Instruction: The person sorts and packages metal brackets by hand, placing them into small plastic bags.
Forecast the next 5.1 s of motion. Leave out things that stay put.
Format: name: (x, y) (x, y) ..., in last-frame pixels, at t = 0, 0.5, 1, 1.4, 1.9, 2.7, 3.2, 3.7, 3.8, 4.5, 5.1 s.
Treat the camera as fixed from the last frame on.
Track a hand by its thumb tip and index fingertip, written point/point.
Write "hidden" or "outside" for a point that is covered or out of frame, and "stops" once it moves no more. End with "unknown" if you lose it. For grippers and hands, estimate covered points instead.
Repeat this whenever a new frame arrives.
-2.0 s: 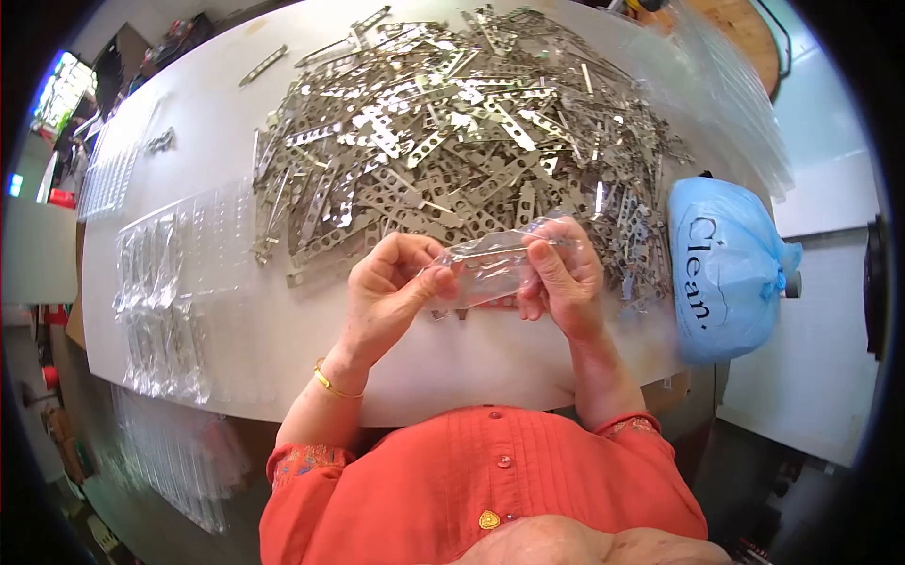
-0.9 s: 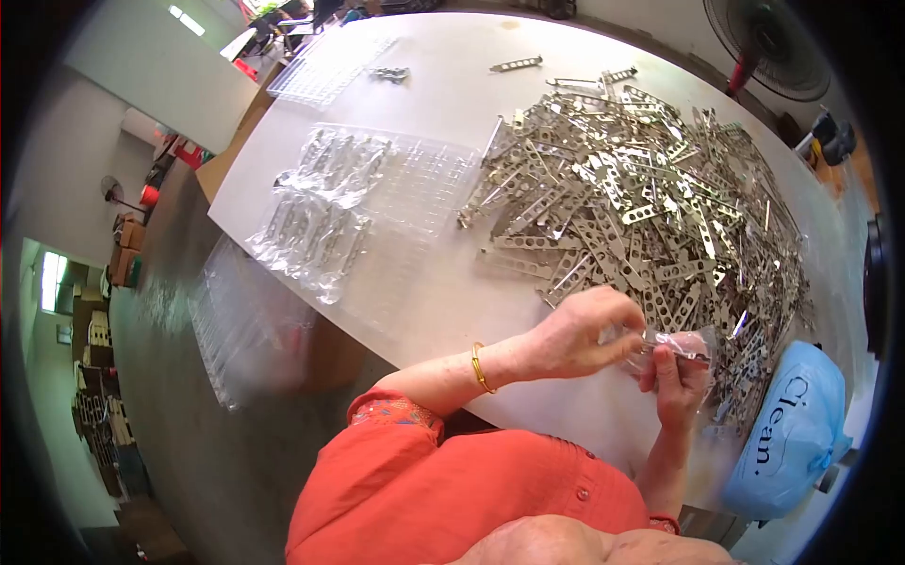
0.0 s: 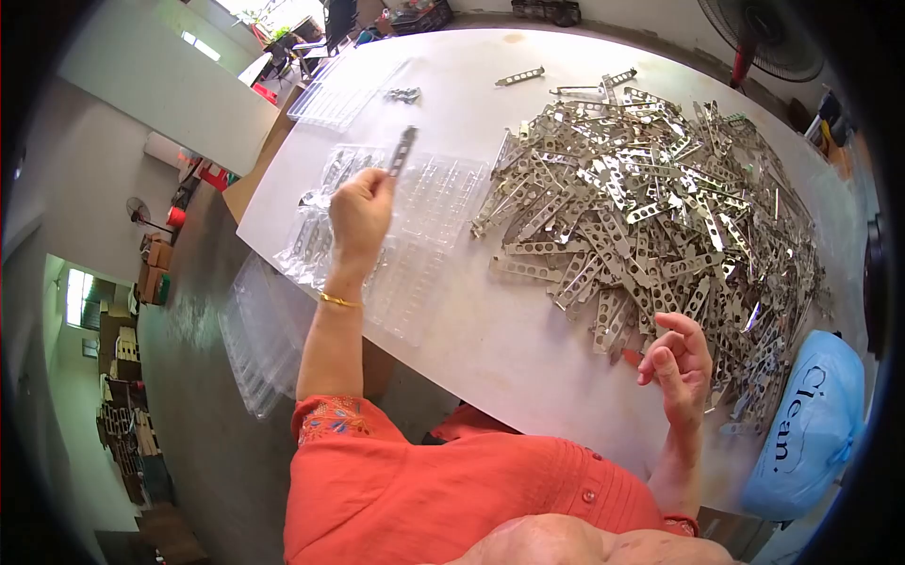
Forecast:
metal brackets wrapped in clear bag: (400, 158) (409, 173) (415, 178) (412, 185) stops
perforated metal bracket: hidden hidden hidden hidden hidden (516, 215) (519, 250) (587, 312) (600, 318) (610, 310) (634, 316)
left hand: (395, 179)/(392, 182) (399, 185)/(397, 188) (407, 192)/(405, 191) (461, 177)/(460, 177) (481, 181)/(476, 184) (518, 209)/(508, 203) (524, 242)/(522, 232) (596, 301)/(599, 297) (605, 310)/(606, 310) (602, 317)/(604, 328) (601, 309)/(606, 316)
right hand: (661, 349)/(662, 317) (662, 347)/(660, 319) (660, 346)/(657, 324) (658, 346)/(655, 328) (656, 348)/(652, 333) (653, 349)/(649, 334) (649, 349)/(645, 333) (649, 320)/(648, 295) (644, 306)/(642, 282) (625, 291)/(629, 298) (646, 301)/(647, 302)

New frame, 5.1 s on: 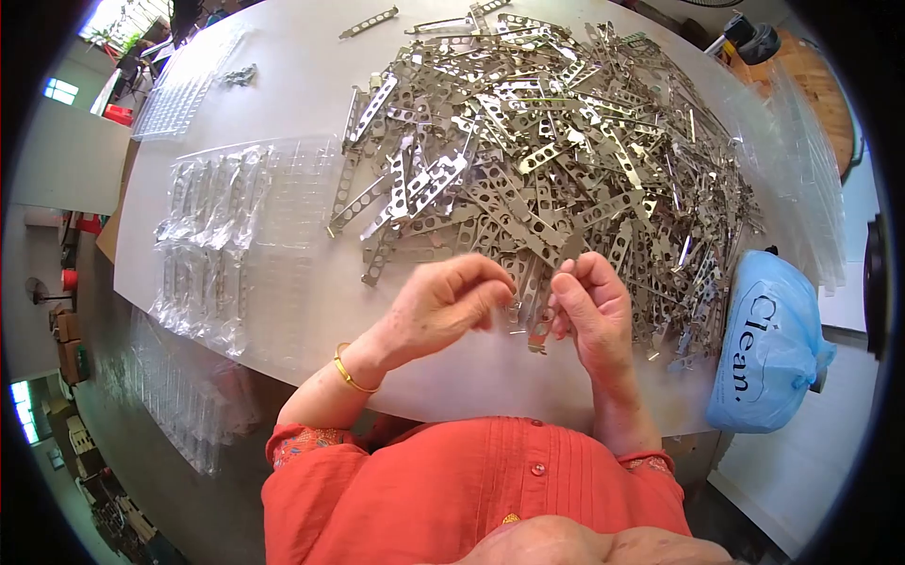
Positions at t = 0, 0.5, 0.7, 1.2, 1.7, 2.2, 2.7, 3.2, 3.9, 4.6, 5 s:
perforated metal bracket: (553, 297) (571, 308) (573, 306) (578, 301) (568, 306) (555, 314) (551, 315) (550, 316) (542, 321) (542, 324) (563, 308)
perforated metal bracket: (358, 203) (372, 188) (373, 192) (486, 250) (528, 297) (535, 312) (533, 313) (531, 315) (527, 329) (526, 323) (526, 298)
left hand: (510, 298)/(517, 301) (360, 196)/(359, 187) (366, 199)/(367, 195) (474, 233)/(485, 236) (518, 270)/(525, 277) (529, 288)/(531, 300) (532, 287)/(532, 301) (528, 290)/(529, 303) (534, 315)/(536, 320) (532, 308)/(534, 311) (524, 293)/(528, 255)
right hand: (565, 277)/(566, 276) (584, 287)/(586, 285) unknown

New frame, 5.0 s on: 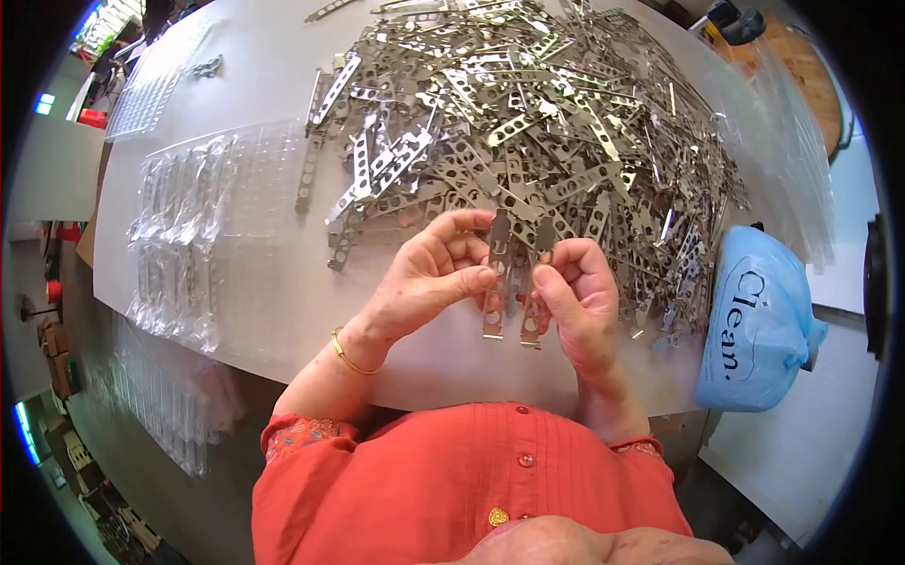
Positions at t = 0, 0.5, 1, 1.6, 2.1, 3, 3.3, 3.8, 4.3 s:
perforated metal bracket: (537, 285) (525, 290) (523, 291) (523, 292) (524, 293) (541, 293) (530, 309) (543, 312) (538, 314)
perforated metal bracket: (496, 277) (501, 286) (503, 287) (504, 288) (504, 289) (493, 299) (485, 337) (489, 343) (494, 328)
left hand: (494, 271)/(497, 231) (499, 278)/(507, 262) (501, 280)/(509, 266) unknown
right hand: (548, 269)/(556, 262) (532, 277)/(540, 267) (531, 280)/(539, 270) (528, 282)/(539, 271) (528, 282)/(538, 273) (543, 272)/(551, 267) (539, 275)/(546, 275) (544, 289)/(559, 282) (559, 275)/(563, 268)

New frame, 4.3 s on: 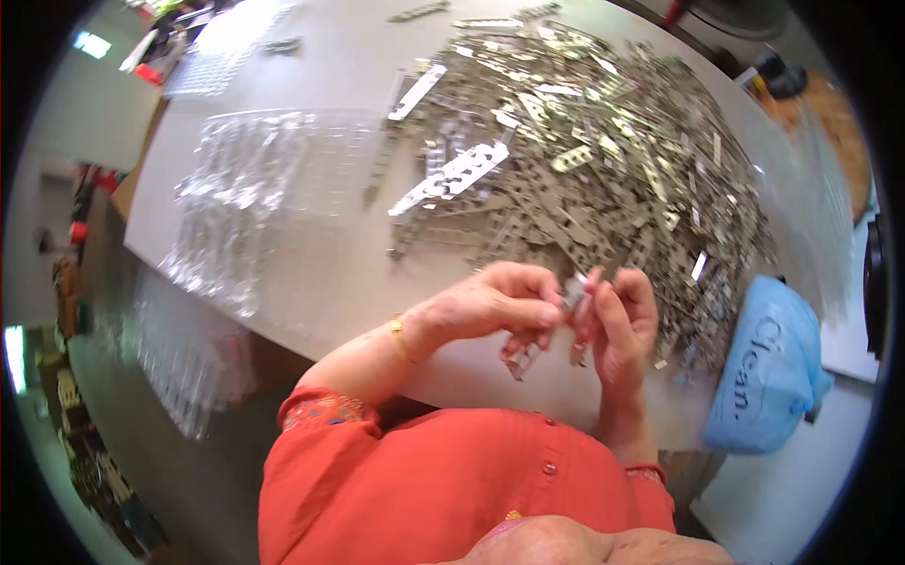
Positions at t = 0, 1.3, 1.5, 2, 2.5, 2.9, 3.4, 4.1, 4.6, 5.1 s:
perforated metal bracket: (584, 325) (593, 301) (581, 295) (566, 303) (557, 303) (555, 306) (551, 309) (549, 313) (571, 304) (577, 293)
perforated metal bracket: (543, 332) (549, 291) (554, 290) (556, 298) (553, 301) (551, 304) (548, 307) (545, 312) (568, 305) (574, 294)
left hand: (555, 309)/(553, 312) (549, 268)/(544, 277) (554, 275)/(549, 284) (554, 283)/(550, 289) (557, 292)/(549, 294) (557, 295)/(548, 297) (553, 296)/(544, 302) (555, 296)/(547, 304) (558, 310)/(554, 307) (557, 316)/(551, 301)
right hand: (607, 291)/(611, 286) (611, 282)/(597, 281) (598, 282)/(591, 282) (577, 293)/(577, 290) (567, 300)/(571, 299) (565, 303)/(572, 293) (563, 305)/(575, 271) (564, 306)/(578, 254) (573, 307)/(584, 297) (580, 297)/(590, 288)

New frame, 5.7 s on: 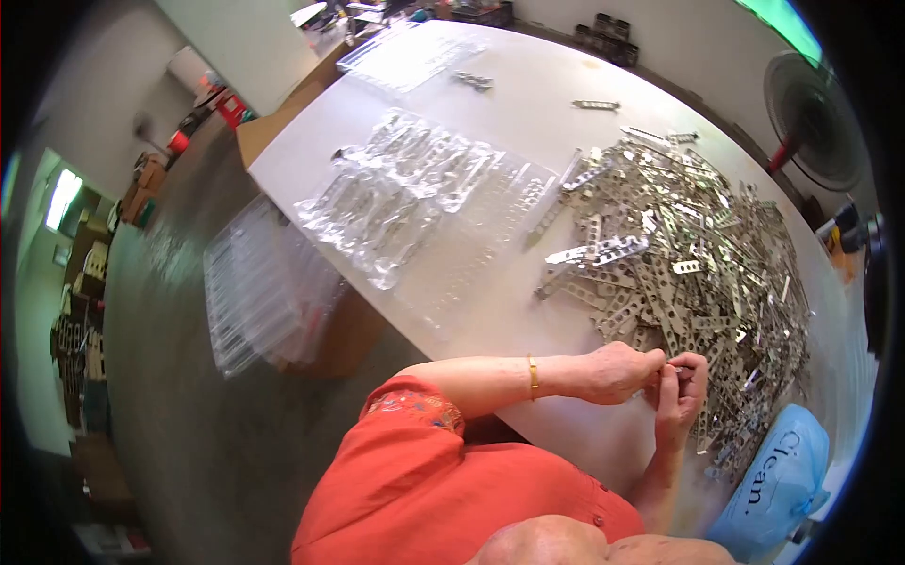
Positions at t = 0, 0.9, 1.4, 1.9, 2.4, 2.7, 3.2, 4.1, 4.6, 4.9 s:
perforated metal bracket: (670, 370) (671, 381) (670, 388) (670, 389) (668, 391) (668, 391) (668, 385) (649, 357) (652, 359) (656, 361)
perforated metal bracket: (669, 370) (669, 381) (669, 388) (669, 388) (667, 390) (667, 390) (668, 384) (648, 356) (652, 358) (656, 360)
left hand: (643, 380)/(646, 369) (647, 394)/(645, 380) (645, 393)/(643, 382) (645, 393)/(644, 383) (648, 392)/(647, 382) (646, 394)/(644, 384) (644, 387)/(655, 381) (646, 363)/(642, 363) stops
right hand: (670, 366)/(676, 362) (670, 377)/(675, 379) (663, 378)/(675, 377) (662, 376)/(676, 378) (658, 376)/(671, 380) (660, 376)/(674, 380) (668, 378)/(683, 376) (807, 499)/(807, 494) (801, 494)/(802, 493) unknown

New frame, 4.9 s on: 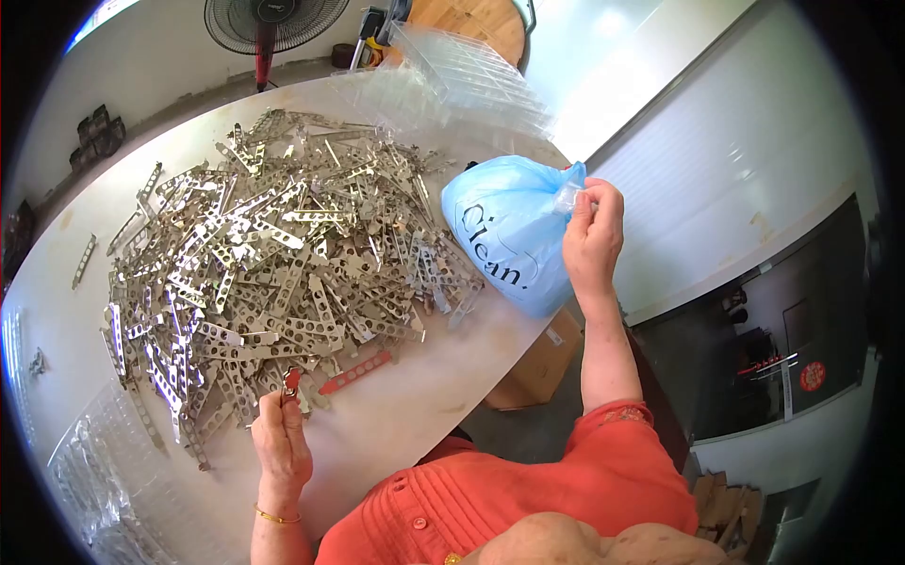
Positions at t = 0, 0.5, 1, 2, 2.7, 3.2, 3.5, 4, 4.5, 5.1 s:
perforated metal bracket: (290, 393) (290, 394) (257, 385) (226, 389) (232, 390) (238, 393) (249, 393) (251, 394) (279, 393) (282, 401)
perforated metal bracket: (288, 393) (289, 395) (256, 386) (226, 389) (231, 390) (238, 393) (249, 393) (251, 394) (279, 393) (281, 401)
small clear plastic bag: (570, 199) (365, 334) (295, 359) (294, 354) (300, 333) (311, 332) (314, 336) (324, 325) (333, 313) (322, 364)
left hand: (291, 404)/(293, 402) (289, 404)/(300, 400) (255, 398)/(263, 393) (234, 395)/(247, 397) (236, 393)/(251, 389) (236, 392)/(254, 390) (247, 391)/(265, 392) (248, 390)/(265, 390) (281, 394)/(296, 407) (293, 400)/(294, 386)
right hand: (582, 196)/(589, 195) (369, 285)/(381, 289) (311, 341)/(320, 339) (323, 310)/(324, 302) (291, 321)/(292, 323) (303, 327)/(308, 324) (305, 338)/(308, 332) (321, 304)/(320, 309) (328, 291)/(327, 298) (299, 375)/(304, 369)

